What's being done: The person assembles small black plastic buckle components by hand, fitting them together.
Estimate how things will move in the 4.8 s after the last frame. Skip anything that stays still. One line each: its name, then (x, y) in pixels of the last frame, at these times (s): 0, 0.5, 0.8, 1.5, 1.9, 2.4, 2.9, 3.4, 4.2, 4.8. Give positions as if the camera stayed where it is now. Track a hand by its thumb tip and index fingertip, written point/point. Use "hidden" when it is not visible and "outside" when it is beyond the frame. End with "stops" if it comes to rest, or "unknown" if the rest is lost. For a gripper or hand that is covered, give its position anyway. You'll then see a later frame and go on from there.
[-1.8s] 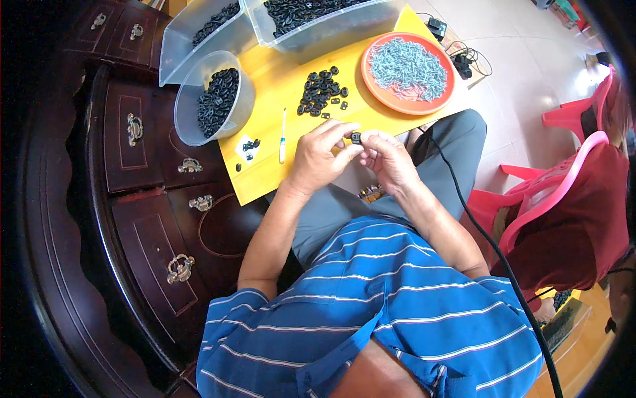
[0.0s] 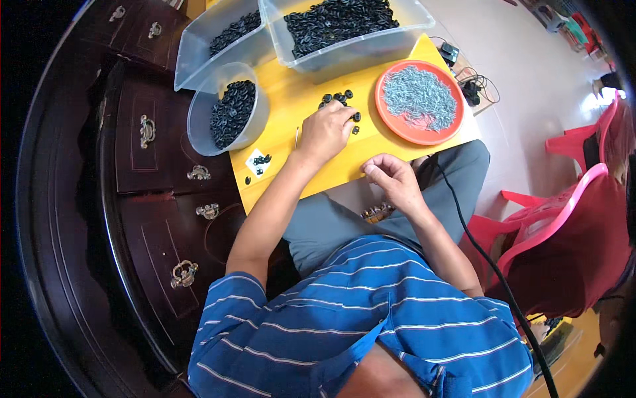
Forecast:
black plastic buckle base: (356, 130) (363, 128) (371, 137) (399, 168) (389, 172) (396, 168) (396, 166) (379, 170) (376, 174) (385, 171)
small metal spring: hidden hidden hidden hidden hidden hidden (380, 151) (367, 164) (372, 169) hidden
left hand: (352, 124)/(354, 115) (361, 133)/(358, 129) (366, 140)/(365, 138) (400, 157)/(404, 150) (423, 127)/(423, 125) (422, 122)/(423, 119) (376, 152)/(377, 150) (371, 166)/(372, 153) (371, 168)/(372, 157) (353, 125)/(355, 112)
right hand: (369, 167)/(366, 170) (375, 163)/(372, 167) (387, 154)/(384, 155) (401, 169)/(398, 171) (393, 174)/(388, 169) (400, 171)/(396, 164) (400, 166)/(397, 160) (383, 169)/(381, 166) (380, 172)/(385, 167) (388, 169)/(393, 167)

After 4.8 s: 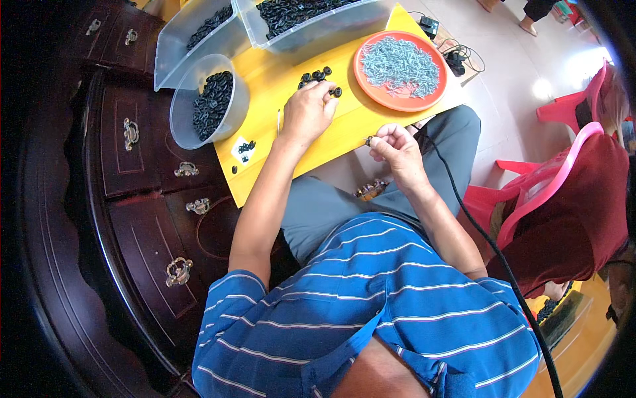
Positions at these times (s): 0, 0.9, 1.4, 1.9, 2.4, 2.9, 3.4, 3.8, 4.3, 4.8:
black plastic buckle cap: (331, 93) (346, 114) (354, 128) (352, 132) (348, 134) (348, 137) (353, 136) stops
left hand: (334, 101)/(334, 87) (343, 116)/(340, 112) (351, 131)/(356, 121) (353, 137)/(355, 126) (351, 140)/(354, 126) (354, 144)/(351, 130) (357, 144)/(355, 130) stops

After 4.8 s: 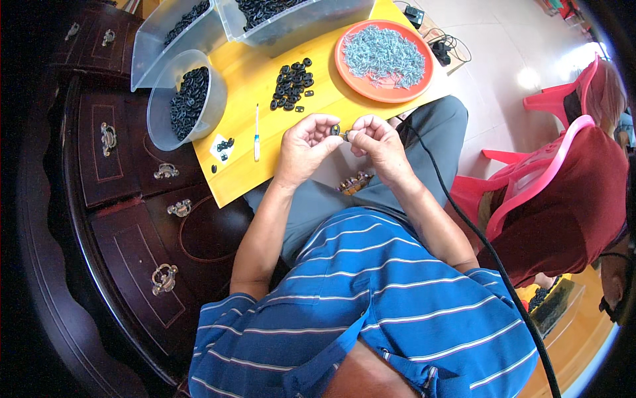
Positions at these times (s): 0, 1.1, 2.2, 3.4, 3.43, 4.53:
black plastic buckle base: (348, 135) (348, 135) (350, 135) (362, 130) (363, 131) (361, 122)
black plastic buckle cap: (335, 130) (335, 130) (336, 130) (338, 117) (340, 118) (346, 134)
left hand: (340, 141)/(338, 123) (340, 139)/(337, 120) (340, 139)/(338, 121) (345, 126)/(341, 109) (347, 127)/(342, 108) (351, 142)/(348, 127)
right hand: (351, 135)/(354, 130) (354, 133)/(357, 129) (355, 133)/(358, 130) (367, 131)/(369, 127) (368, 131)/(370, 127) (371, 123)/(368, 121)

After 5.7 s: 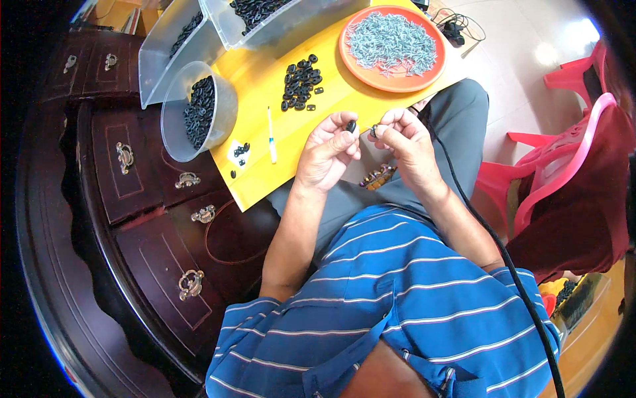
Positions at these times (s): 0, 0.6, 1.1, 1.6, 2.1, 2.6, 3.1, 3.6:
black plastic buckle base: (374, 131) (384, 114) (387, 110) (386, 106) (376, 124) (370, 129) (370, 132) (363, 134)
black plastic buckle cap: (351, 126) (379, 140) (390, 150) (375, 137) (349, 124) (354, 123) (359, 127) (359, 133)
left hand: (347, 135)/(353, 116) (385, 149)/(381, 133) (388, 156)/(394, 140) (373, 143)/(380, 137) (352, 133)/(349, 114) (358, 134)/(354, 113) (362, 138)/(359, 117) (360, 141)/(362, 125)
right hand: (381, 129)/(382, 124) (392, 114)/(389, 111) (394, 111)/(391, 108) (395, 108)/(389, 105) (382, 122)/(382, 118) (377, 127)/(378, 121) (374, 131)/(377, 125) (371, 135)/(369, 128)

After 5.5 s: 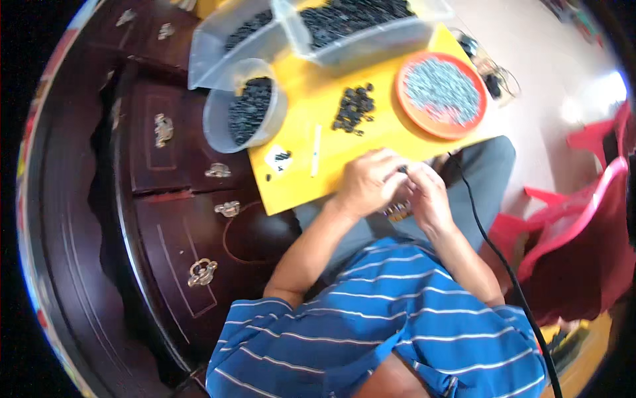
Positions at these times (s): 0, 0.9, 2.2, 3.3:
black plastic buckle base: (359, 132) (359, 132) hidden (420, 167)
left hand: (400, 175)/(405, 162) (247, 81)/(230, 63) (375, 126)/(374, 125) (438, 120)/(438, 116)
right hand: (412, 169)/(401, 167) (389, 183)/(389, 184) (396, 172)/(391, 174) (425, 167)/(420, 168)

